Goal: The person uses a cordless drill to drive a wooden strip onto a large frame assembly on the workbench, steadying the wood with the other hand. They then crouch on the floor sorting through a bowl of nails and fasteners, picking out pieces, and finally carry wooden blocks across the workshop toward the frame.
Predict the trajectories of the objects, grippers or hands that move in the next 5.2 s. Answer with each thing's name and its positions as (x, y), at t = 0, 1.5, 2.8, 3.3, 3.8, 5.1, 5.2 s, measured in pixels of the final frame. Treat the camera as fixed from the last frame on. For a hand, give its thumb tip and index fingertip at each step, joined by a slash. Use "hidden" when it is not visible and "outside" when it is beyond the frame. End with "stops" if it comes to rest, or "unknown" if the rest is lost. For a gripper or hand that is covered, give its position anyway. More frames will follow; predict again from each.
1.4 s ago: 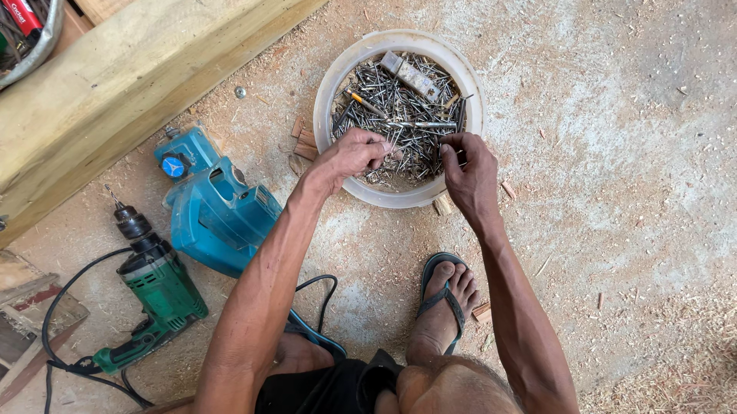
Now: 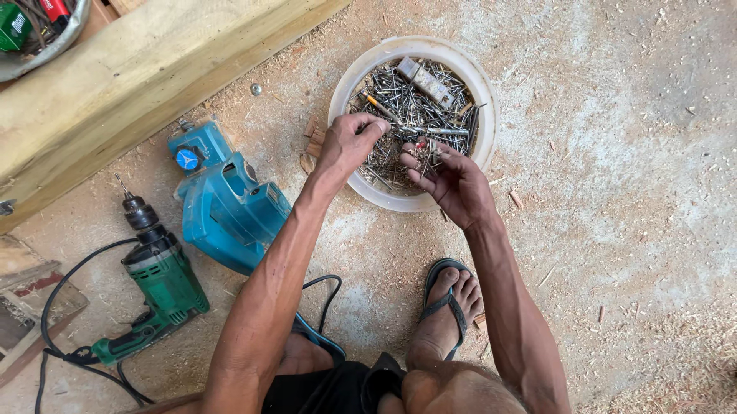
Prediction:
bunch of steel nails: (364, 129) (347, 139) hidden hidden hidden hidden hidden
left hand: (383, 123)/(386, 123) (355, 125)/(368, 123) (382, 146)/(383, 161) (377, 144)/(376, 152) (387, 129)/(383, 119) (366, 143)/(364, 150) (358, 152)/(355, 157)
right hand: (443, 156)/(425, 140) (296, 228)/(285, 210) (461, 180)/(467, 166) (451, 180)/(457, 168) (401, 165)/(398, 167) (443, 166)/(441, 166) (445, 167)/(455, 150)

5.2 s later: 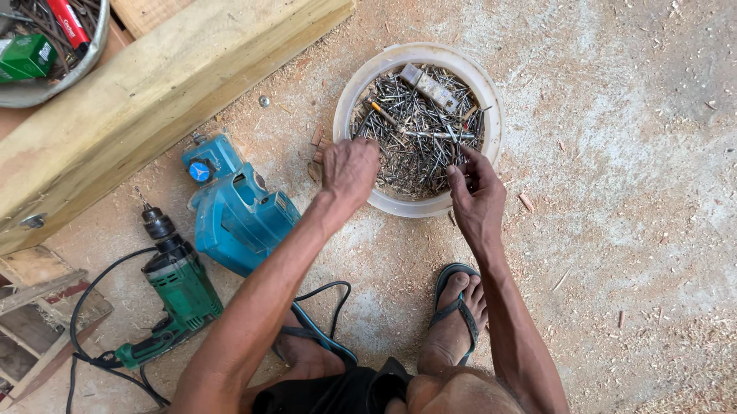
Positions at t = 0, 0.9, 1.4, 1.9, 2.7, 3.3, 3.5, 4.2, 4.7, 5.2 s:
short yellow pencil: (383, 113) (383, 113) (383, 113) (376, 123) (406, 194) stops
left hand: (365, 157)/(363, 162) (404, 156)/(392, 175) (397, 147)/(400, 152) (360, 118)/(366, 115) (373, 146)/(368, 167) (377, 145)/(385, 154) (368, 152)/(391, 147) (386, 152)/(388, 156) (349, 108)/(352, 122) (381, 163)/(379, 167)
right hand: (452, 170)/(461, 153) (458, 170)/(460, 153) (454, 166)/(456, 150) (389, 138)/(390, 125) (418, 189)/(416, 181) (425, 197)/(420, 188) stops

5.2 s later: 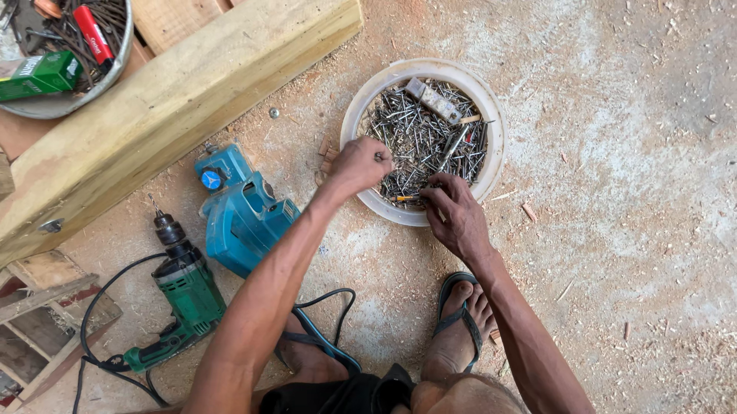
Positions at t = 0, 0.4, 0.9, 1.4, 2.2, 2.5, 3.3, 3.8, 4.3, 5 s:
bunch of steel nails: (379, 156) (371, 153) hidden hidden hidden hidden (413, 176) (423, 176) hidden hidden
left hand: (387, 171)/(385, 176) (394, 166)/(394, 160) (374, 130)/(379, 129) (400, 158)/(396, 167) (402, 143)/(403, 147) (406, 163)/(405, 165) (409, 164)/(423, 145) (409, 163)/(432, 146) (353, 104)/(356, 107) (386, 159)/(383, 160)
right hand: (428, 204)/(425, 194) (427, 205)/(424, 193) (430, 199)/(428, 189) (431, 196)/(428, 187) (438, 192)/(433, 185) (444, 177)/(447, 165) (455, 180)/(453, 179) (445, 183)/(446, 181) (484, 176)/(508, 151) (489, 177)/(507, 150)

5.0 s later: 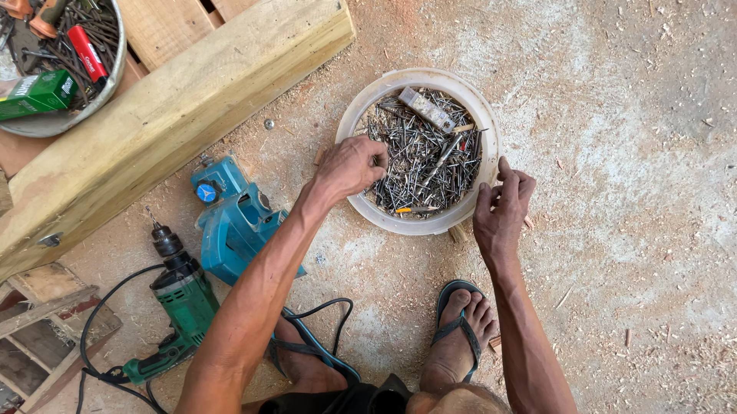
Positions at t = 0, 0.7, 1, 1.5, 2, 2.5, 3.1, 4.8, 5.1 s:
left hand: (382, 166)/(379, 168) (407, 134)/(400, 121) (364, 156)/(366, 160) (399, 153)/(394, 146) (379, 118)/(386, 113) (398, 153)/(388, 156) (391, 162)/(399, 134) outside outside

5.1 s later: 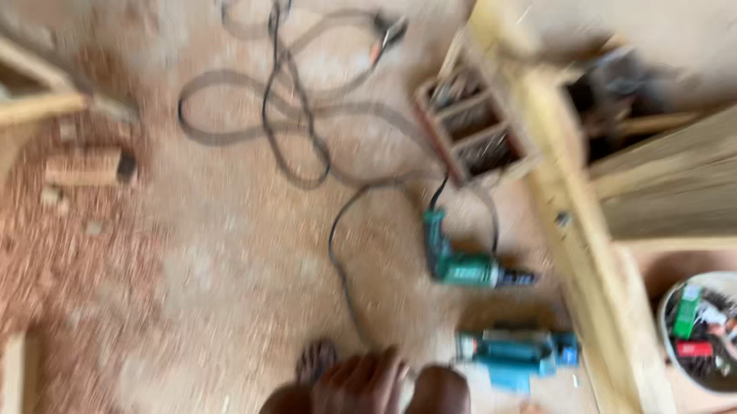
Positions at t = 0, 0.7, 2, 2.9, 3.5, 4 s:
left hand: (405, 368)/(396, 357) outside outside outside outside outside

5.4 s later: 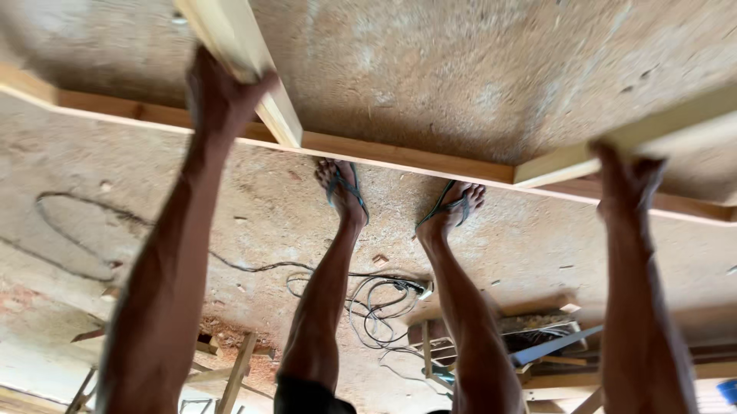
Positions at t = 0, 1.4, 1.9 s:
wooden frame with four posts: (401, 158) outside outside
left hand: (289, 58)/(236, 20) outside outside

